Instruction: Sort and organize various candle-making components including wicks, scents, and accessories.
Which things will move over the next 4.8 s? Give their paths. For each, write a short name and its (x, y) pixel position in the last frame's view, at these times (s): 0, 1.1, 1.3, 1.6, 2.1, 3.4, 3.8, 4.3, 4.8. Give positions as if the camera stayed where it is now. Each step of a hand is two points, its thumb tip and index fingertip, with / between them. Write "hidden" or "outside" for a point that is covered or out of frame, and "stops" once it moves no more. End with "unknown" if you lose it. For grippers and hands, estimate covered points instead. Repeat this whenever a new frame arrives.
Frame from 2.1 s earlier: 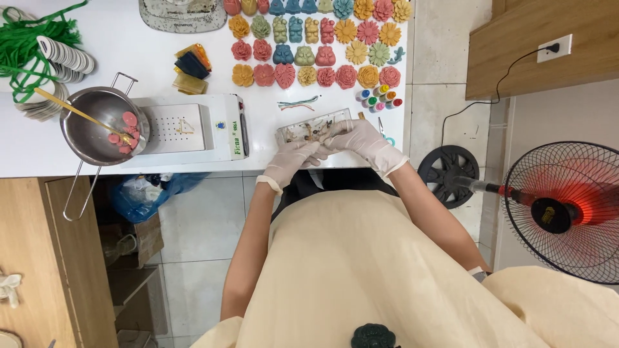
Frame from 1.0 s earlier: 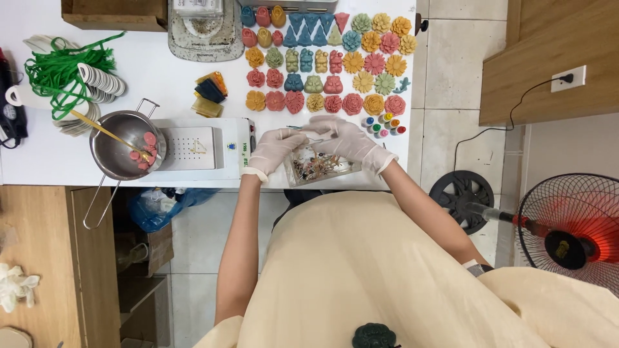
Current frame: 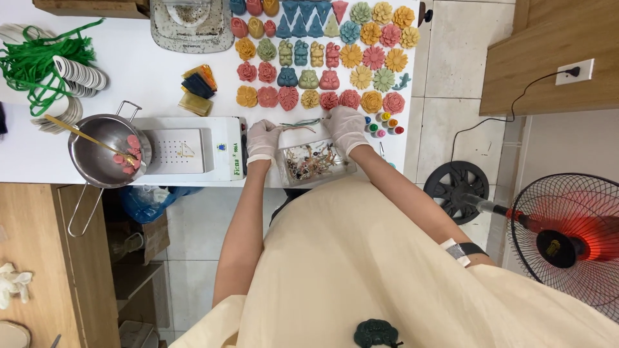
left hand: (282, 127)/(275, 131) (285, 131)/(287, 131) (284, 129)/(286, 130) (284, 138)/(282, 125) (279, 185)/(271, 173) (329, 172)/(328, 169) (299, 170)/(297, 165) (291, 172)/(276, 156) (289, 170)/(275, 156)
right hand: (323, 122)/(332, 120) (315, 124)/(317, 124) (315, 123)/(318, 124) (313, 144)/(313, 134) (321, 160)/(319, 154) (332, 170)/(331, 171) (369, 165)/(367, 163) (392, 150)/(395, 148) (314, 159)/(317, 156)

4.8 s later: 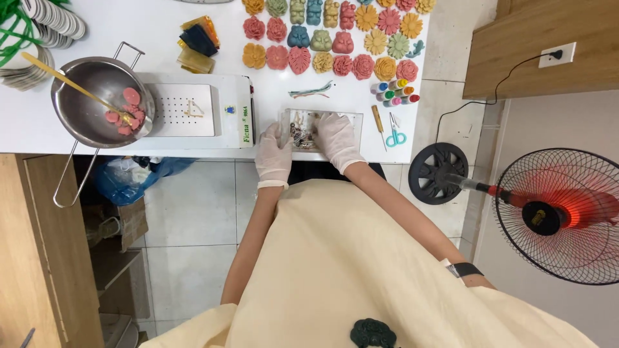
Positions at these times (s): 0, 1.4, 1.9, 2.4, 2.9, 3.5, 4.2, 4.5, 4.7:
short white wick: hidden hidden hidden (323, 125) (319, 90) (297, 80) (305, 79) stops
left hand: (292, 139)/(277, 124) (323, 139)/(323, 138) (307, 138)/(309, 139) (308, 137)/(307, 137) (288, 132)/(287, 129) (285, 153)/(287, 147) (283, 150)/(283, 144) (283, 151)/(284, 145) (287, 152)/(289, 146)
right hand: (317, 129)/(320, 126) (335, 134)/(333, 124) (338, 134)/(336, 121) (329, 134)/(327, 128) (326, 98)/(327, 95) (307, 81)/(310, 78) (318, 78)/(319, 73) (326, 99)/(331, 91) (330, 127)/(323, 118)

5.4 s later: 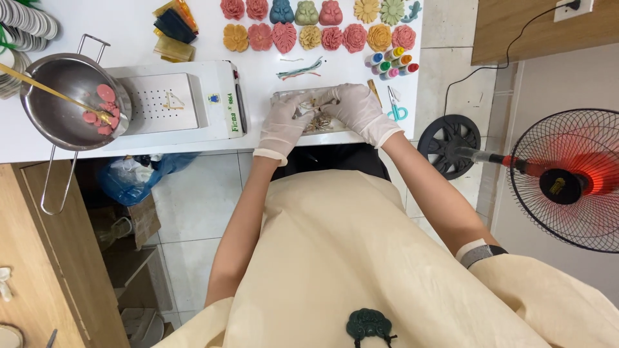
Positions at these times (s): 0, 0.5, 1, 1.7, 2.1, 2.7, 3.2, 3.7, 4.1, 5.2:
pink wick: hidden hidden hidden hidden hidden (329, 102) (313, 84) (293, 68) (294, 68) (293, 59)
left hand: (311, 114)/(307, 96) (306, 109)/(302, 108) (288, 99)/(288, 98) (291, 82)/(293, 85) (305, 124)/(302, 117) (324, 110)/(329, 106) (299, 89)/(299, 90) (282, 75)/(277, 70) (284, 79)/(276, 73) (280, 69)/(272, 64)
right hand: (325, 110)/(322, 103) (333, 113)/(330, 106) (323, 112)/(319, 89) (322, 93)/(322, 86) (331, 107)/(341, 105) (341, 96)/(336, 94) (326, 82)/(325, 84) (305, 68)/(310, 66) (305, 71)/(310, 67) (307, 63)/(311, 57)

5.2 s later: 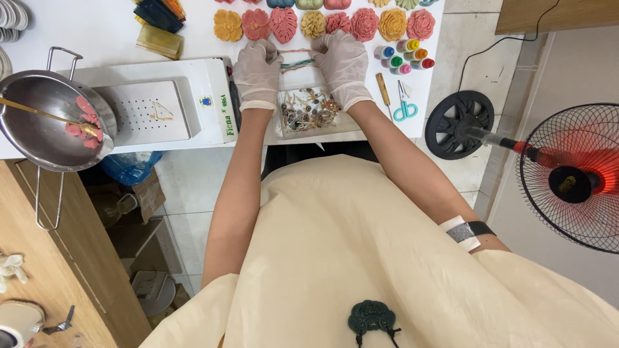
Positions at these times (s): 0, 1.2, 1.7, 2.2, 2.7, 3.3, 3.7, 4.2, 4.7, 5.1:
beige wick: hidden hidden (327, 100) (332, 98) (327, 97) (320, 91) (298, 49) (286, 49) stops
left hand: (281, 60)/(273, 55) (299, 117)/(289, 104) (320, 111)/(314, 98) (322, 99)/(322, 98) (318, 100)/(317, 98) (308, 98)/(309, 93) (285, 101)/(284, 93) (281, 107)/(281, 99) stops
right hand: (312, 54)/(316, 47) (336, 110)/(340, 101) (345, 111)/(343, 105) (341, 110)/(342, 101) (331, 113)/(336, 101) (335, 97)/(334, 93) (310, 51)/(310, 46) (298, 50)/(302, 44) (302, 50)/(302, 41) (295, 52)/(295, 43)

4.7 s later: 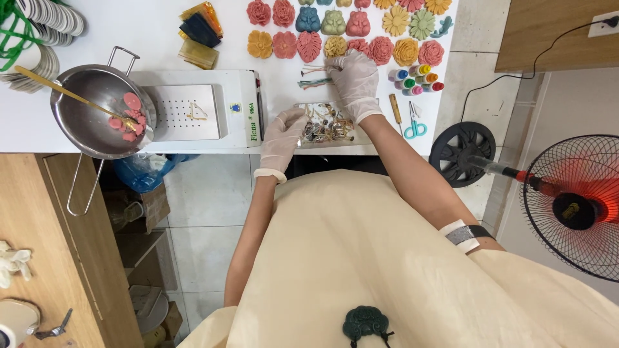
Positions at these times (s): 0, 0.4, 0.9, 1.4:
right hand: (328, 71)/(328, 63) (321, 72)/(321, 65) (323, 69)/(325, 64) (354, 120)/(360, 113)

